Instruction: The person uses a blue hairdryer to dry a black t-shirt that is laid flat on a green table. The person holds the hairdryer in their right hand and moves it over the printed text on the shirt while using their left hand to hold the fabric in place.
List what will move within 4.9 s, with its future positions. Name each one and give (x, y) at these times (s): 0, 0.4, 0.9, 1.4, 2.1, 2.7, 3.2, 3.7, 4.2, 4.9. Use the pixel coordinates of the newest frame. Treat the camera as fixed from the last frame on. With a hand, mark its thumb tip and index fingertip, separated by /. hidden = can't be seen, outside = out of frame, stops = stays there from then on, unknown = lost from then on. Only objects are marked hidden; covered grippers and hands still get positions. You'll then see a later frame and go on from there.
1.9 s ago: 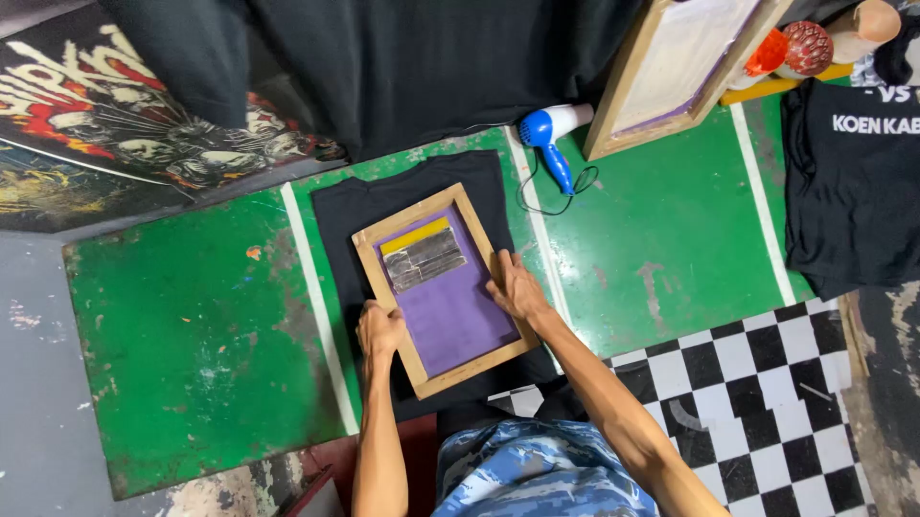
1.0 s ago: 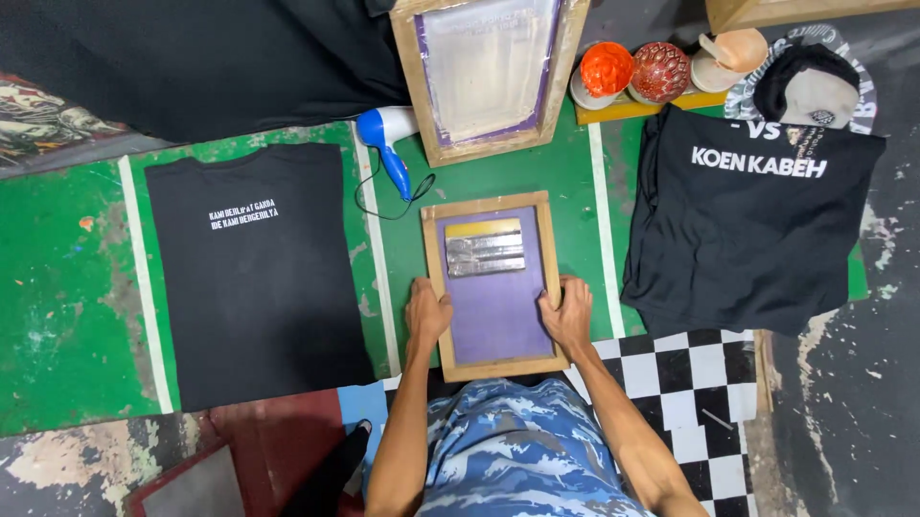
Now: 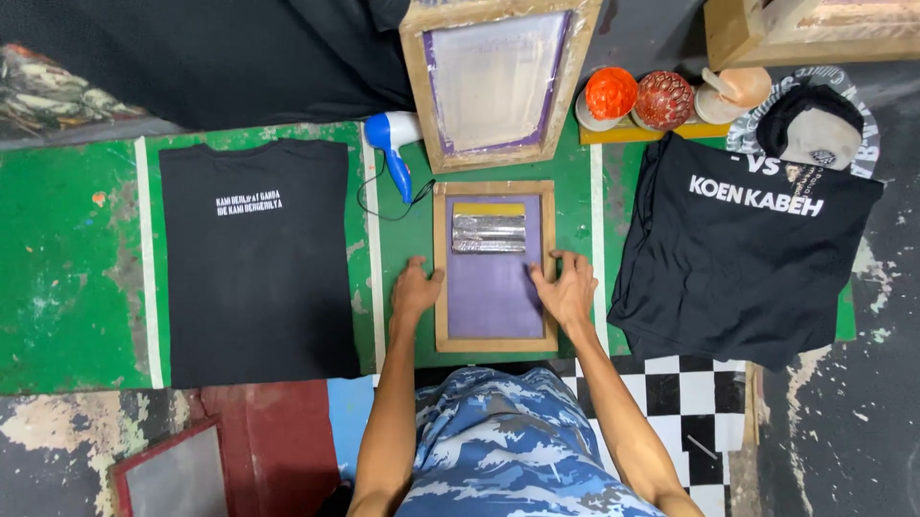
blue and white hairdryer: (388, 136) (388, 136) (388, 136) (390, 126) (371, 165) (331, 268) (339, 282) (320, 306) (297, 300) (299, 236)
left hand: (441, 270)/(424, 261) (427, 260)/(417, 252) (404, 224)/(406, 220) (401, 189)/(411, 195) (399, 225)/(407, 213) (377, 288)/(385, 284) (384, 302)/(393, 300) (369, 310)/(380, 307) (352, 306)/(359, 300) (312, 269)/(324, 261)
right hand: (531, 270)/(552, 258) (487, 268)/(503, 260) (438, 242)/(453, 235) (418, 187)/(431, 192) (401, 215)/(408, 192) (367, 301)/(379, 290) (371, 309)/(382, 309) (363, 327)/(373, 332) (340, 321)/(345, 327) (363, 268)/(363, 277)

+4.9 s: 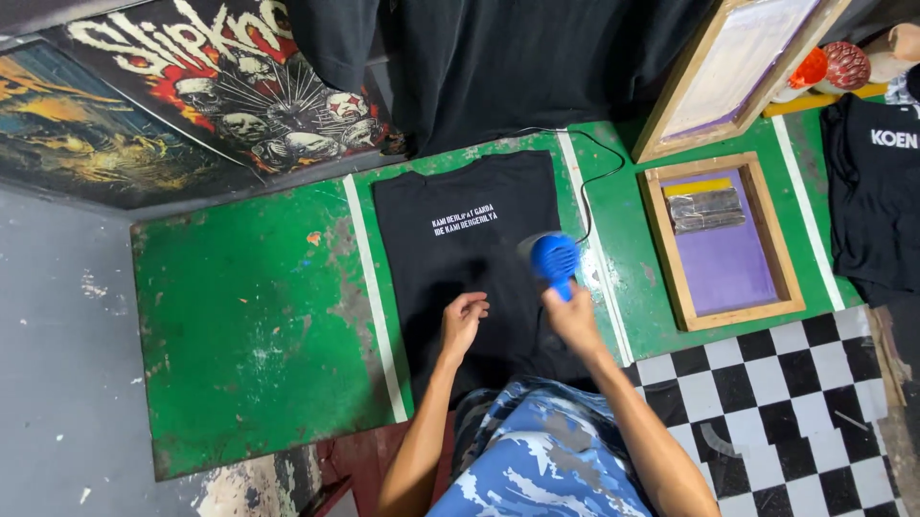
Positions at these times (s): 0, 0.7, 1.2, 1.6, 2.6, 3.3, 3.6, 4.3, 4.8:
blue and white hairdryer: (553, 258) (575, 228) (475, 294) (505, 294) (496, 290) (460, 291) (528, 234) (503, 241) (491, 233)
black t-shirt with two lines of small white text: (477, 276) (477, 276) (480, 274) (487, 286) (498, 298) (489, 309) stops
left hand: (478, 306)/(485, 297) (443, 282)/(448, 273) (507, 318)/(498, 317) (518, 341)/(503, 327) (502, 313)/(492, 281) (491, 298)/(494, 289) (482, 297)/(469, 269) (487, 299)/(476, 269) (502, 294)/(488, 261)
right hand: (546, 293)/(550, 301) (567, 267)/(570, 277) (481, 329)/(491, 332) (510, 331)/(517, 336) (505, 320)/(513, 325) (480, 324)/(487, 328) (526, 271)/(528, 280) (505, 278)/(509, 285) (496, 266)/(500, 273)

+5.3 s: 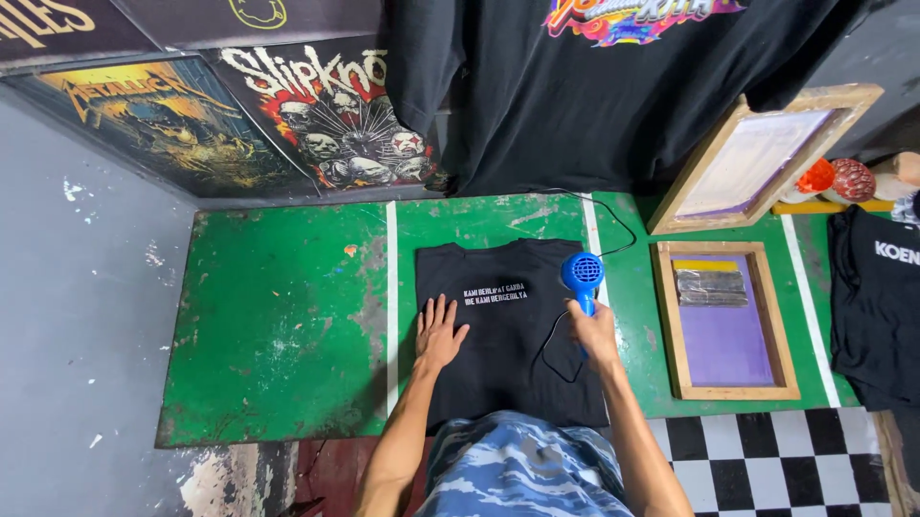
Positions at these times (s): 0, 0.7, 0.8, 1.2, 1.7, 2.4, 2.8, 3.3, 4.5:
blue and white hairdryer: (582, 274) (556, 279) (579, 280) (480, 309) (561, 282) (539, 288) (556, 293) (504, 296) (582, 325)
left hand: (469, 327)/(456, 302) (488, 336)/(476, 312) (475, 336)/(462, 312) (503, 348)/(496, 324) (476, 343)/(464, 317) (475, 346)/(467, 320) (461, 339)/(449, 314) (495, 339)/(491, 321) (457, 312)/(453, 286)
right hand: (566, 302)/(567, 314) (547, 308)/(550, 317) (565, 309)/(569, 321) (490, 342)/(493, 349) (547, 311)/(546, 318) (528, 320)/(530, 325) (542, 321)/(552, 334) (499, 329)/(504, 338) (566, 347)/(577, 360)

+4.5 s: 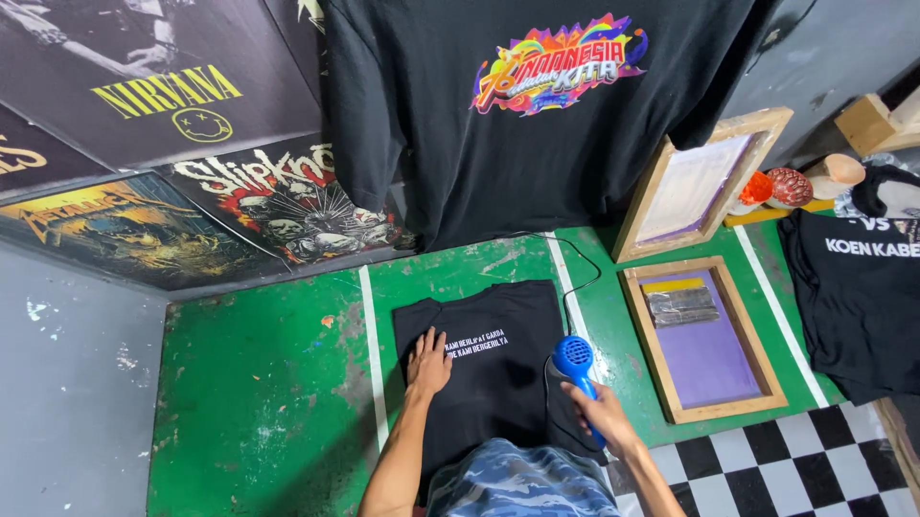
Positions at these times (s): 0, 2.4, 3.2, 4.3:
blue and white hairdryer: (574, 359) (443, 387) (459, 368) (464, 364)
left hand: (451, 358)/(444, 332) (499, 397)/(489, 359) (514, 417)/(505, 377) (505, 396)/(497, 362)
right hand: (561, 383)/(573, 395) (449, 414)/(465, 423) (458, 398)/(470, 401) (479, 390)/(482, 395)

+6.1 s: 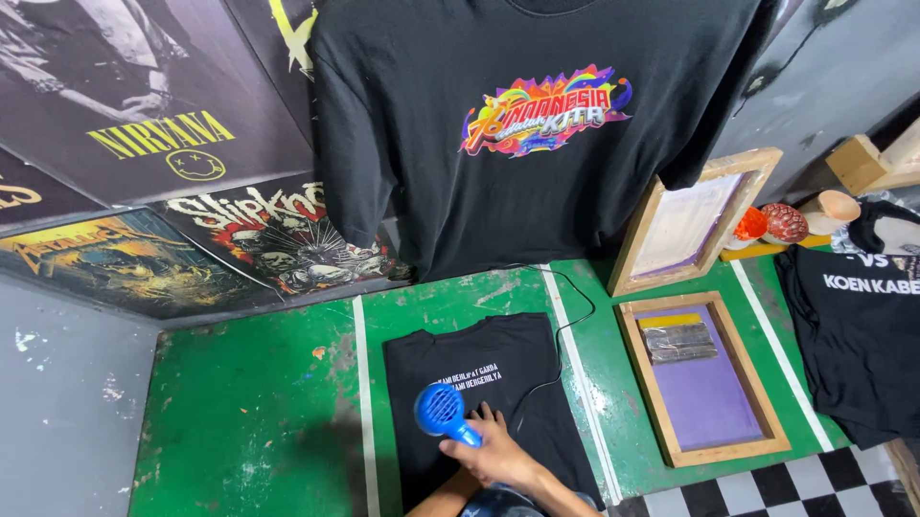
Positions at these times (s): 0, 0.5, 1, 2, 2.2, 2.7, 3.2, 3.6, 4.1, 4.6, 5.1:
blue and white hairdryer: (441, 411) (584, 363) (453, 408) (467, 407) (421, 446) (598, 344) (463, 390) (500, 377) (587, 358) (459, 408) (616, 368)
left hand: (449, 436)/(480, 407) (493, 384)/(479, 354) (472, 432)/(493, 410) (517, 463)/(511, 433) (525, 447)/(496, 400) (504, 381)/(483, 351) (518, 434)/(503, 403) (502, 405)/(493, 401) (506, 409)/(491, 374) (506, 414)/(494, 376) (490, 385)/(474, 355)
right hand: (489, 415)/(487, 413) (568, 387)/(578, 405) (472, 431)/(480, 440) (471, 448)/(472, 443) (441, 466)/(457, 469) (581, 371)/(590, 385) (466, 428)/(473, 428) (499, 405)/(501, 409) (570, 384)/(579, 399) (461, 445)/(478, 451) (593, 394)/(602, 410)

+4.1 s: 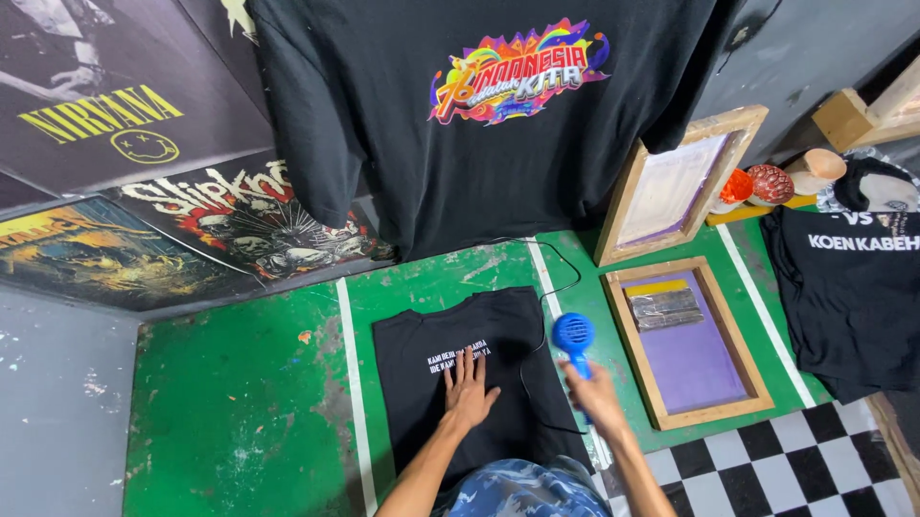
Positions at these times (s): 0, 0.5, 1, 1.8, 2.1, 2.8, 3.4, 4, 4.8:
blue and white hairdryer: (574, 335) (445, 390) (603, 344) (472, 371) (578, 342) (431, 409) (569, 347) (469, 377) (434, 393)
left hand: (497, 388)/(481, 354) (498, 393)/(484, 356) (480, 365)/(464, 336) (493, 394)/(480, 357) (478, 364)/(463, 336) (501, 408)/(492, 373) (485, 384)/(467, 354) (495, 380)/(482, 343) (498, 413)/(490, 379)
right hand: (558, 362)/(566, 376) (448, 427)/(465, 432) (580, 370)/(590, 386) (476, 409)/(477, 408) (558, 368)/(569, 387) (440, 435)/(446, 442) (555, 369)/(563, 383) (472, 409)/(467, 405) (440, 424)/(449, 430)

